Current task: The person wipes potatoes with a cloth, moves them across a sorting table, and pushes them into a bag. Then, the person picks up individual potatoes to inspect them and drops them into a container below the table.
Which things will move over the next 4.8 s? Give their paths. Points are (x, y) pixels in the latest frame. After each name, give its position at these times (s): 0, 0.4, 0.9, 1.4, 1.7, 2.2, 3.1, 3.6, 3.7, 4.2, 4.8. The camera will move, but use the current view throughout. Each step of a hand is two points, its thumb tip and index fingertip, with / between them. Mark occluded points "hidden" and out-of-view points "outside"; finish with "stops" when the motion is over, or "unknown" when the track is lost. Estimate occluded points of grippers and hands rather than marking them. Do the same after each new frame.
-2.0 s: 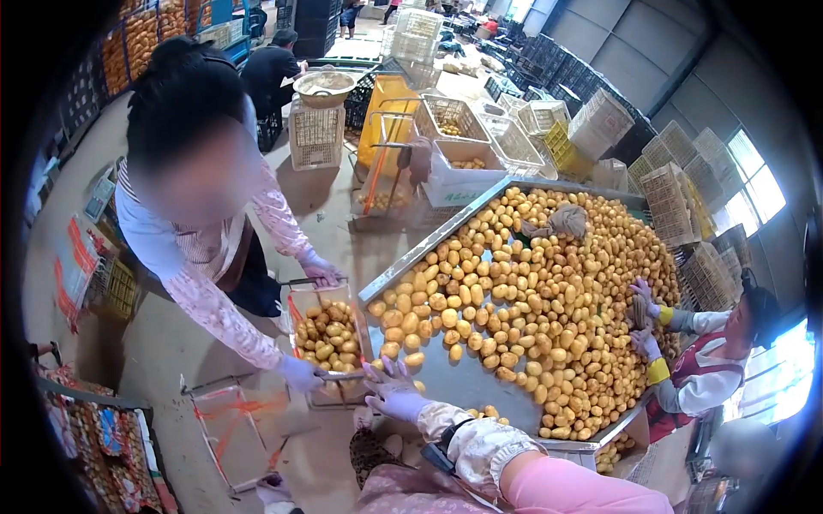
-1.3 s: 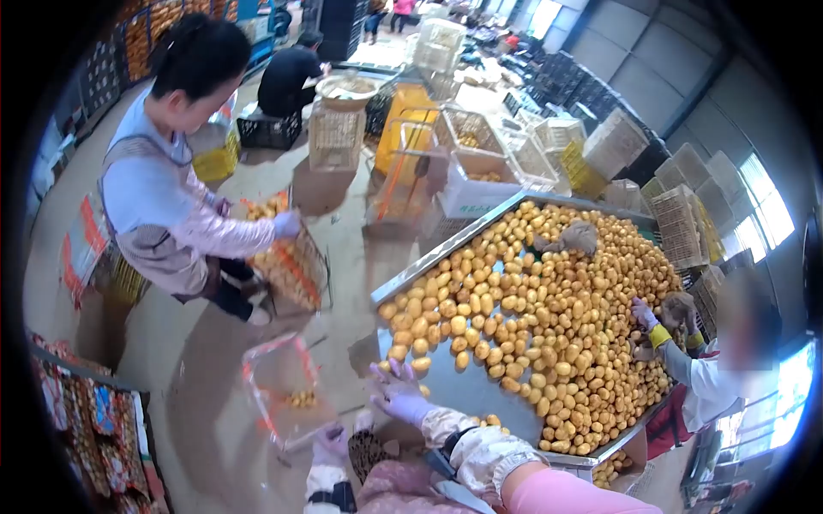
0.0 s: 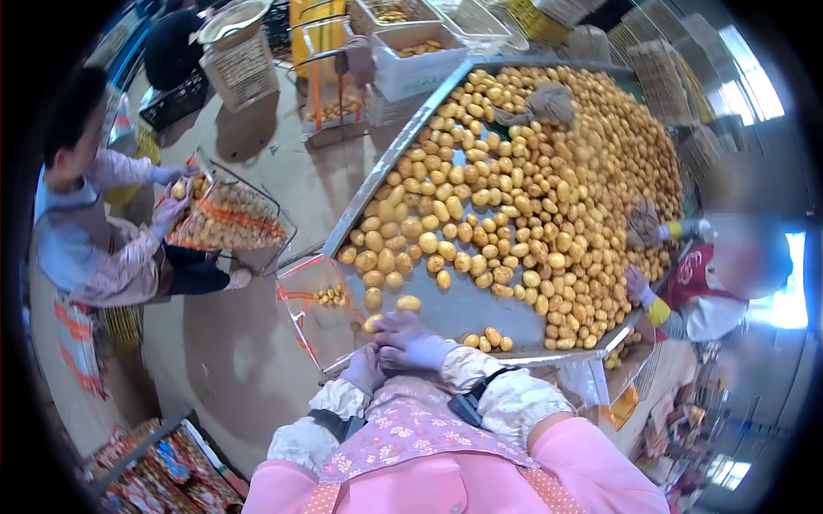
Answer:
wire stand with clear orange-striped bag: (321, 308) (310, 291) stops
small yellow potato: hidden hidden hidden (515, 307) (513, 336) (507, 389) hidden hidden hidden hidden hidden
left hand: (386, 362)/(383, 344) (405, 245)/(403, 227) (431, 216)/(435, 203) (424, 276)/(424, 279) (504, 322)/(512, 314) (484, 318)/(488, 313) (441, 269)/(444, 256) (416, 258)/(424, 242) (428, 180)/(427, 165) (421, 334)/(440, 322) (466, 218)/(479, 205)
right hand: (388, 352)/(381, 335) (514, 289)/(534, 277) (466, 226)/(465, 221) (505, 310)/(509, 297) (551, 376)/(552, 369) (529, 368)/(516, 361) (567, 343)/(575, 328) (518, 238)/(530, 213) (494, 197)/(509, 177) (502, 308)/(516, 286) (500, 254)/(502, 234)

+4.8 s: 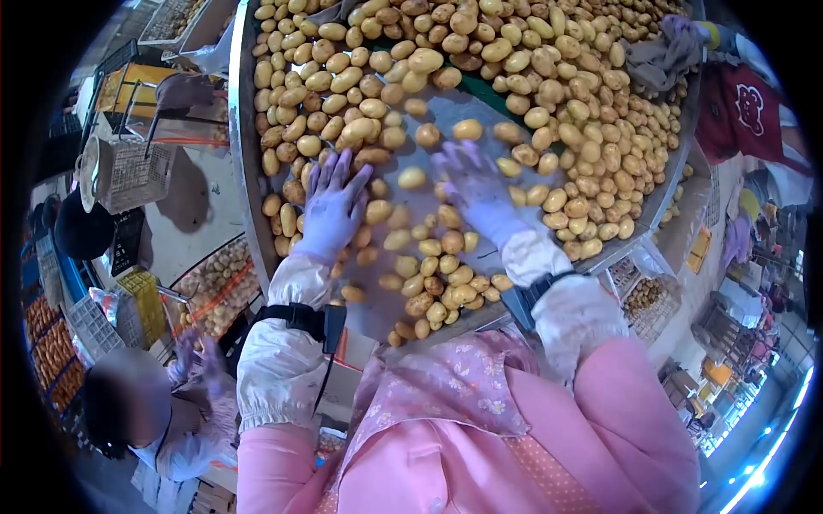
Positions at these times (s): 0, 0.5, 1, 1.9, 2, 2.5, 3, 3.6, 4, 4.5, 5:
left hand: (361, 193)/(365, 163) (340, 250)/(339, 226) (451, 323)/(465, 305) (342, 241)/(338, 217) (345, 243)/(339, 222) (482, 321)/(488, 288) (434, 308)/(432, 279) (369, 192)/(361, 163) (386, 262)/(381, 245) (392, 302)/(403, 276) (399, 287)/(409, 268)
right hand: (438, 195)/(423, 170) (444, 232)/(436, 225) (630, 284)/(641, 274) (420, 194)/(414, 182) (429, 254)/(416, 244) (491, 284)/(491, 267) (524, 232)/(554, 211) (417, 131)/(418, 92) (481, 282)/(482, 253) (588, 293)/(593, 275) (429, 263)/(424, 250)

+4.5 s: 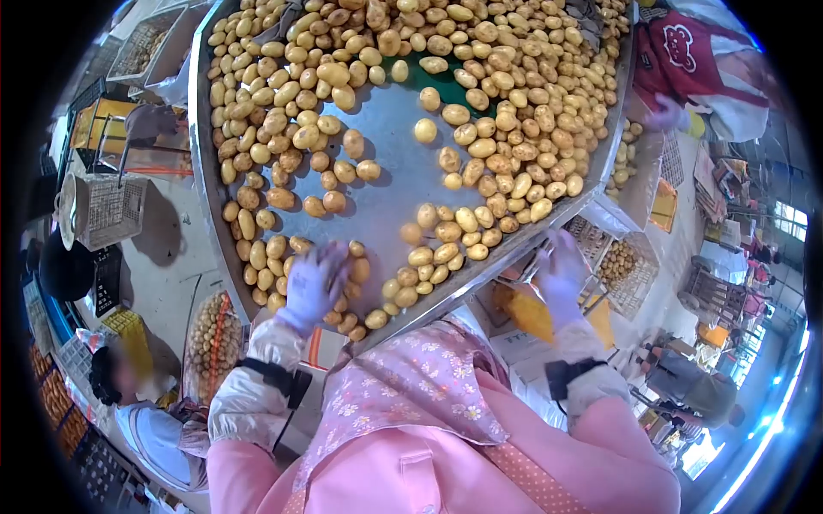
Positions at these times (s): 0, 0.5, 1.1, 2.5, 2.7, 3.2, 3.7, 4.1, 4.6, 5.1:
left hand: (346, 285)/(352, 257) (353, 272)/(360, 253) (388, 282)/(380, 241) (341, 283)/(344, 256) (304, 252)/(300, 226) (308, 243)/(304, 221) (328, 304)/(330, 280) (349, 282)/(346, 250) (311, 162)/(319, 144) (402, 267)/(411, 234)
right hand: (545, 252)/(547, 233) (377, 244)/(371, 232) (387, 235)/(381, 235) (417, 259)/(401, 237) (381, 141)/(382, 109) (442, 240)/(431, 212) (518, 199)/(521, 181) (417, 259)/(395, 233) (379, 176)/(369, 143) (467, 244)/(459, 234)

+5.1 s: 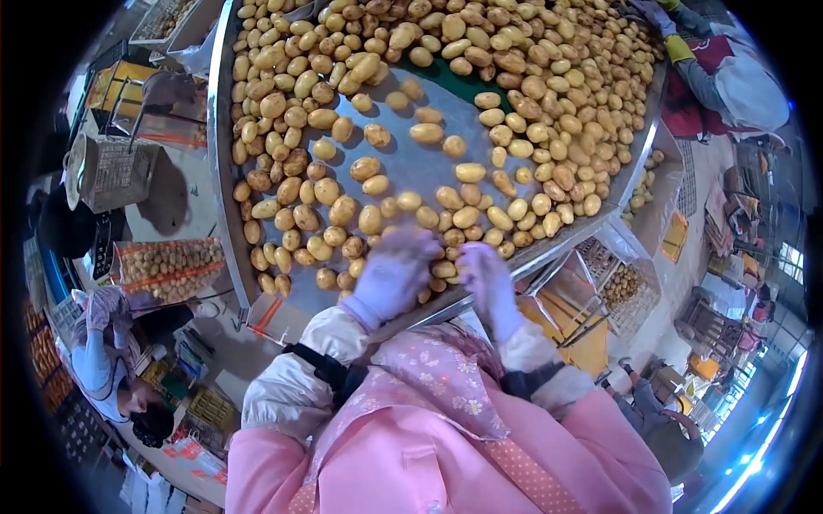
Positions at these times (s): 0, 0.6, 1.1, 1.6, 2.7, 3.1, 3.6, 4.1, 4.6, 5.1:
left hand: (413, 269)/(426, 237) (361, 258)/(377, 218) (452, 245)/(459, 221) (393, 255)/(400, 236) (256, 204)/(246, 182) (357, 280)/(351, 245) (317, 247)/(312, 219) (306, 212)/(301, 205) (279, 243)/(338, 239) (324, 251)/(337, 264)
right hand: (480, 254)/(473, 242) (415, 255)/(405, 243) (530, 277)/(528, 268) (481, 211)/(488, 195) (269, 96)/(269, 65) (412, 186)/(407, 151) (469, 147)/(494, 122) (495, 242)/(497, 218) (407, 245)/(403, 226) (424, 228)/(418, 213)

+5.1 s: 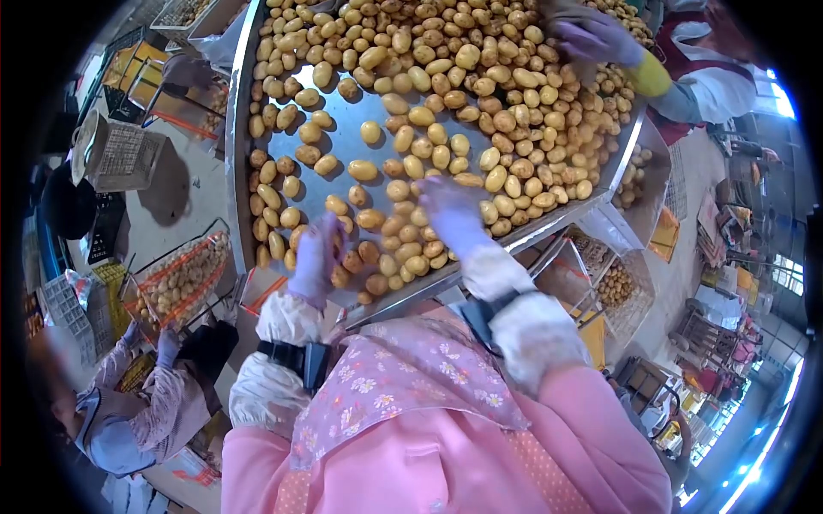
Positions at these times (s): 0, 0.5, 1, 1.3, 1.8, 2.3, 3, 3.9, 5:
left hand: (329, 212)/(340, 227) (320, 230)/(317, 215) (390, 260)/(390, 244) (331, 293)/(345, 269) (329, 160)/(321, 132) (318, 270)/(316, 250) (326, 184)/(330, 176) (379, 283)/(397, 254) (330, 245)/(326, 209)
right hand: (426, 198)/(421, 185) (422, 185)/(419, 170) (524, 224)/(538, 181) (430, 259)/(410, 241) (401, 230)/(385, 201) (463, 183)/(456, 148) (462, 215)/(460, 197) (561, 253)/(564, 245) (582, 239)/(593, 228)

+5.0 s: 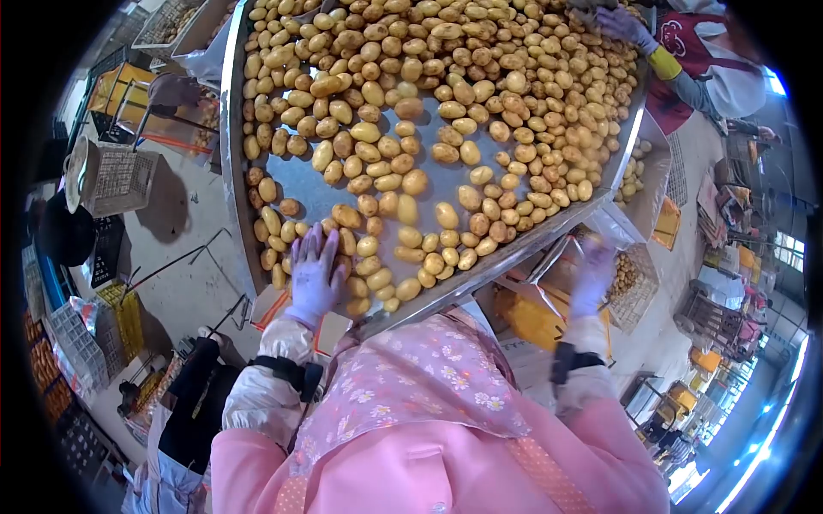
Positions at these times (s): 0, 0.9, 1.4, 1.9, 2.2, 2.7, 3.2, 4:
left hand: (339, 265)/(332, 230) (305, 135)/(296, 116) (356, 299)/(367, 276) (311, 139)/(298, 118) (366, 250)/(361, 216) (339, 230)/(341, 206) (369, 297)/(373, 280) (359, 180)/(357, 155)
right hand: (587, 244)/(597, 233) (374, 139)/(386, 100) (430, 252)/(423, 222) (364, 187)/(358, 152) (494, 193)/(499, 162) (389, 242)/(377, 235) (568, 275)/(577, 261) (444, 183)/(461, 156)

